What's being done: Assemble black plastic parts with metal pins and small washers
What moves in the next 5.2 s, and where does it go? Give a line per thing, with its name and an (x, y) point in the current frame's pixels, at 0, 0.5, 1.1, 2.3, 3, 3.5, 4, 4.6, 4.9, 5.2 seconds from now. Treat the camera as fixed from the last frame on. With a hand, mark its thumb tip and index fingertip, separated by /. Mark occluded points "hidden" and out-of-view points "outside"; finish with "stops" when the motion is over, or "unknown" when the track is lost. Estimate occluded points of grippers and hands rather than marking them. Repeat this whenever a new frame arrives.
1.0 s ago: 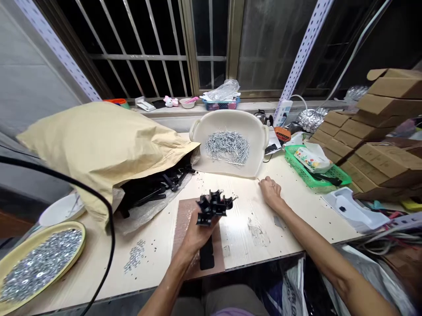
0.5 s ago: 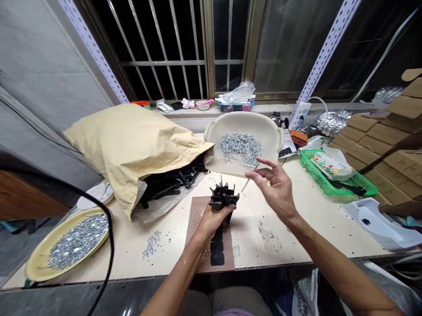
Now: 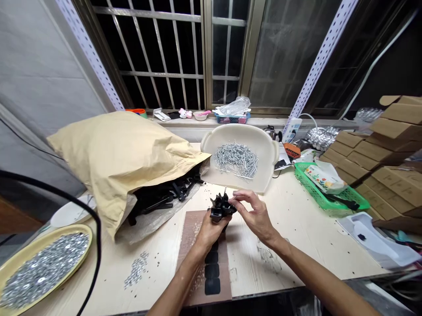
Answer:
bunch of black plastic parts: (221, 208) (209, 199) (216, 195) (205, 196) (213, 202) (216, 189) (222, 188) (216, 189) (218, 189) (223, 186)
long metal pin: hidden (238, 176) (248, 164) hidden hidden hidden hidden hidden hidden hidden
left hand: (231, 215)/(229, 212) (220, 204)/(220, 201) (222, 202)/(220, 199) (215, 202)/(213, 199) (227, 209)/(224, 201) (225, 200)/(221, 186) (222, 199)/(224, 191) (222, 185)/(221, 180) (219, 185)/(215, 176) (224, 189)/(224, 185)
right hand: (235, 204)/(235, 195) (247, 178)/(246, 181) (240, 170)/(239, 168) (249, 175)/(248, 177) (209, 197)/(209, 192) (221, 197)/(218, 175) (222, 186)/(223, 175) (217, 194)/(217, 186) (219, 190)/(217, 183) (225, 185)/(222, 179)

